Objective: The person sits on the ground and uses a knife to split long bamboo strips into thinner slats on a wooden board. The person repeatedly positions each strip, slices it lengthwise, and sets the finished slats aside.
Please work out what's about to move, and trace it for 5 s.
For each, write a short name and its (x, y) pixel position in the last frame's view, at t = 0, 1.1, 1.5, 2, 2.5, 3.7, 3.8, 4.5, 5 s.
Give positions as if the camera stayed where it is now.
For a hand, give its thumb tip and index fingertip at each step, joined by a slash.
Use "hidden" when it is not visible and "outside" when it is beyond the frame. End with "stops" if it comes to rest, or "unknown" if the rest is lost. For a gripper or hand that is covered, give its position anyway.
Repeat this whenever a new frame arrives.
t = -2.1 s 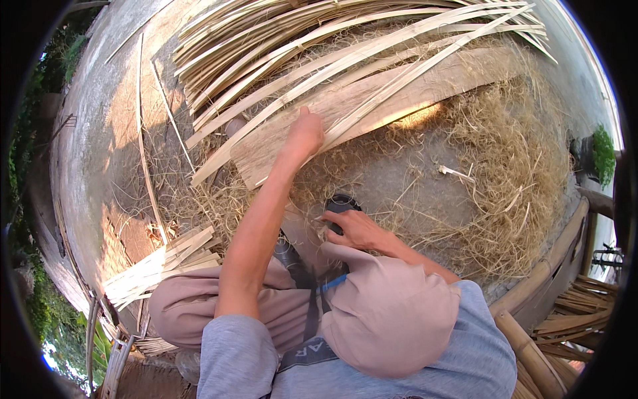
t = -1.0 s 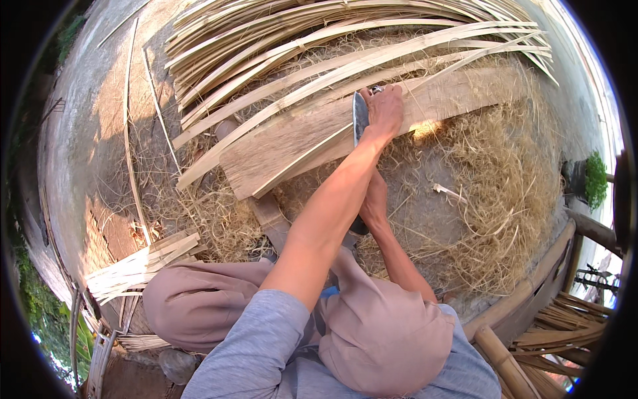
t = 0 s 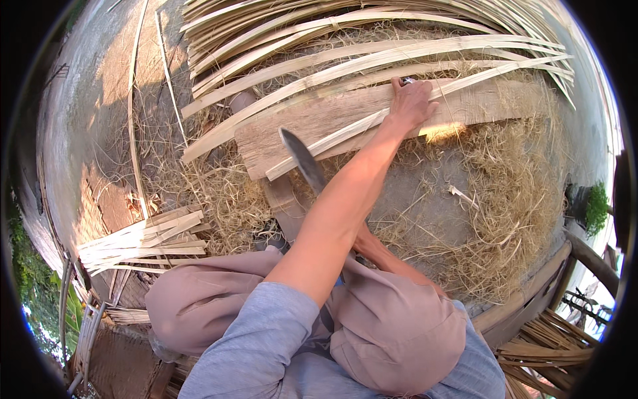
large knife with black handle: (314, 180) (341, 156) (314, 186) (291, 213) (283, 231) (282, 236) (323, 180) (330, 182) (330, 177)
right hand: (320, 218)/(325, 199) (327, 213)/(329, 201) (332, 215)/(332, 203) (313, 210)/(320, 207) (311, 218)/(318, 213) (316, 222)/(319, 210) (334, 210)/(337, 199) (329, 216)/(335, 200) (334, 213)/(340, 195)

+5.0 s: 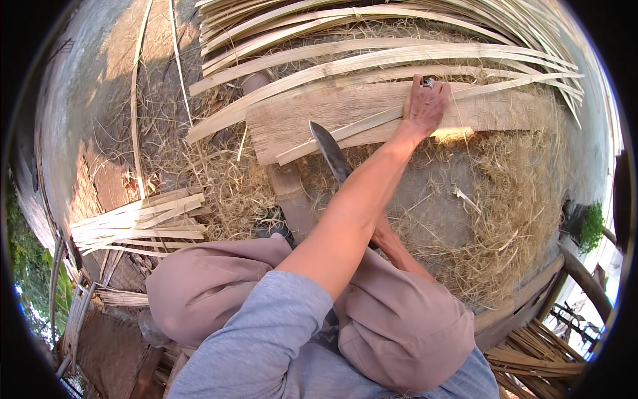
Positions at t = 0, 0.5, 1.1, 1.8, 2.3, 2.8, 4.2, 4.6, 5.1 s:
large knife with black handle: (339, 168) (290, 225) (321, 178) (354, 154) (377, 161) (374, 161) (425, 139) (376, 159) (417, 151)
long pale bamboo strip: (424, 105) (422, 101) (422, 107) (421, 125) (443, 134) (461, 132) (450, 111) (432, 117) (428, 119)
left hand: (445, 95)/(440, 92) (448, 96)/(440, 92) (452, 106)/(439, 97) (464, 96)/(441, 87) (309, 165)/(313, 183) (340, 162)/(344, 176) (317, 161)/(304, 180) (279, 179)/(270, 197) (282, 165)/(275, 183)
right hand: (341, 205)/(347, 187) (319, 218)/(323, 201) (327, 214)/(332, 198) (336, 156)/(339, 166) (357, 168)/(356, 173) (353, 174)/(352, 177) (412, 153)/(414, 170) (382, 175)/(401, 183) (423, 161)/(411, 172)

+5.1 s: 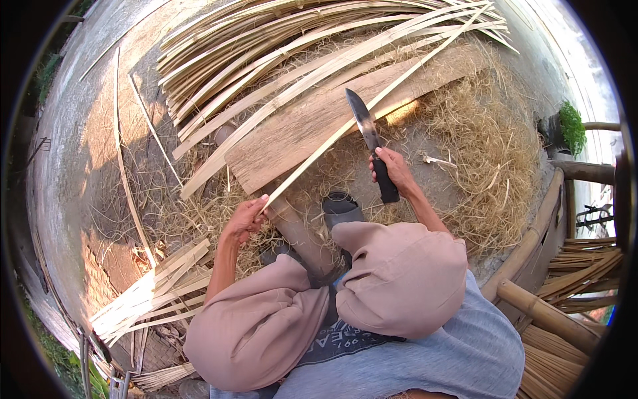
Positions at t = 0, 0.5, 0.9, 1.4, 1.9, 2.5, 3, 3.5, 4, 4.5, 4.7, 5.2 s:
large knife with black handle: (372, 140) (337, 171) (351, 157) (333, 158) (316, 156) (271, 227) (394, 147) (376, 125) (360, 142) (396, 125) (362, 141) (356, 155)
long pale bamboo strip: (367, 109) (369, 106) (373, 104) (375, 107) (362, 107) (348, 108) (361, 100) (377, 96) (373, 97) (364, 117) (352, 129) (344, 132)
left hand: (266, 195)/(266, 212) (267, 193)/(265, 210) (276, 184)/(275, 201) (324, 126)/(310, 130) (358, 121)/(357, 113) (355, 112)/(359, 106) (322, 74)/(310, 73) (299, 183)/(292, 194) (291, 186)/(286, 200) (263, 220)/(265, 226) (279, 212)/(275, 194) (261, 222)/(257, 205)
right hand: (379, 144)/(375, 160) (343, 175)/(348, 193) (346, 169)/(347, 190) (334, 167)/(337, 178) (323, 181)/(324, 175) (293, 222)/(293, 220) (385, 156)/(387, 151) (368, 135)/(381, 147) (364, 154)/(380, 163) (393, 132)/(402, 149) (364, 155)/(374, 166) (367, 163)/(383, 170)

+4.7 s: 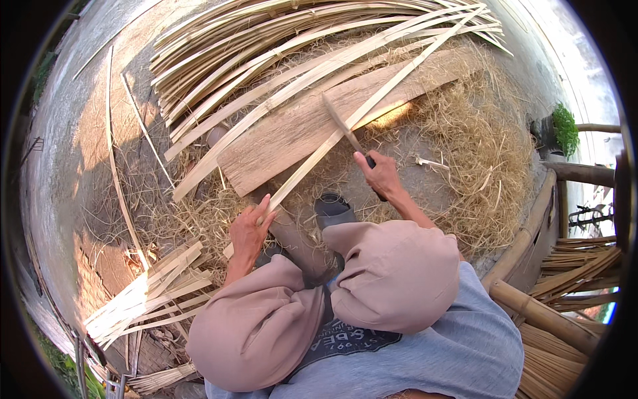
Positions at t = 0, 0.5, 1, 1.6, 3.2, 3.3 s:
large knife with black handle: (354, 143) (348, 156) (327, 161) (335, 164) (412, 110) (401, 113)
long pale bamboo strip: (344, 131) (337, 134) (330, 132) (334, 134) stops
left hand: (271, 215)/(267, 196) (254, 225)/(249, 208) (275, 198)/(265, 208) (252, 211)/(246, 230) (217, 252)/(213, 268) (216, 253)/(212, 269)
right hand: (356, 156)/(366, 167) (360, 165)/(376, 171) (339, 165)/(356, 170) (344, 176)/(363, 179) (393, 128)/(405, 141) (390, 130)/(403, 141)

